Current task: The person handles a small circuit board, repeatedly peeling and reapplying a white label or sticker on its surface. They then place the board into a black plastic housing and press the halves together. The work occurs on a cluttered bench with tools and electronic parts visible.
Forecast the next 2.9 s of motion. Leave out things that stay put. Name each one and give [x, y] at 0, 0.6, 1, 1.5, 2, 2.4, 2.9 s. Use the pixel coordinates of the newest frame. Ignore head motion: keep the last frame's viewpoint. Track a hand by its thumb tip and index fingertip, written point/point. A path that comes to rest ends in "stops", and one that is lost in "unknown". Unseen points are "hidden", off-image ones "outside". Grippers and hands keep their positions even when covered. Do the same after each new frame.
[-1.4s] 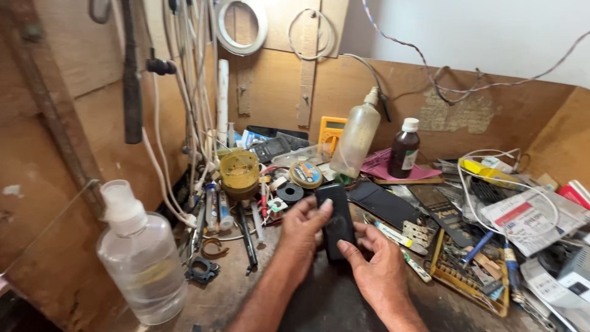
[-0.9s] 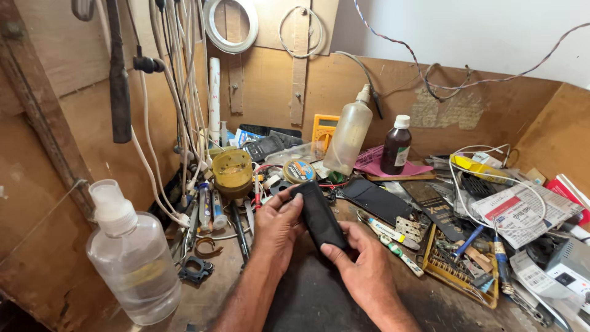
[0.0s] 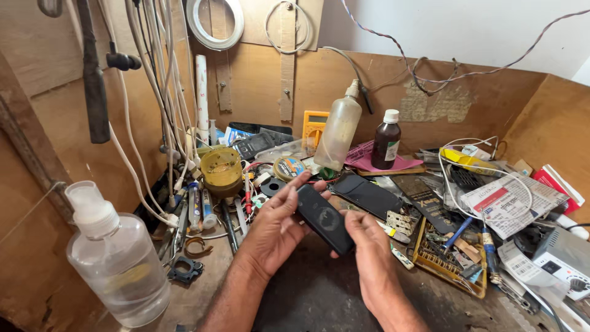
black keypad mobile phone: [324, 219] [309, 232] [314, 227] [385, 218] [404, 212] [426, 198] [425, 197]
left hand: [291, 188]/[308, 174] [295, 200]/[305, 190] [310, 213]/[305, 198] [317, 202]/[309, 198] [319, 205]/[311, 201] [318, 210]/[312, 202] [316, 211]/[313, 201]
right hand: [351, 213]/[337, 219] [302, 253]/[315, 209] [311, 250]/[327, 206] [371, 212]/[387, 193] [420, 204]/[402, 212] [417, 206]/[438, 193] [422, 202]/[450, 190]

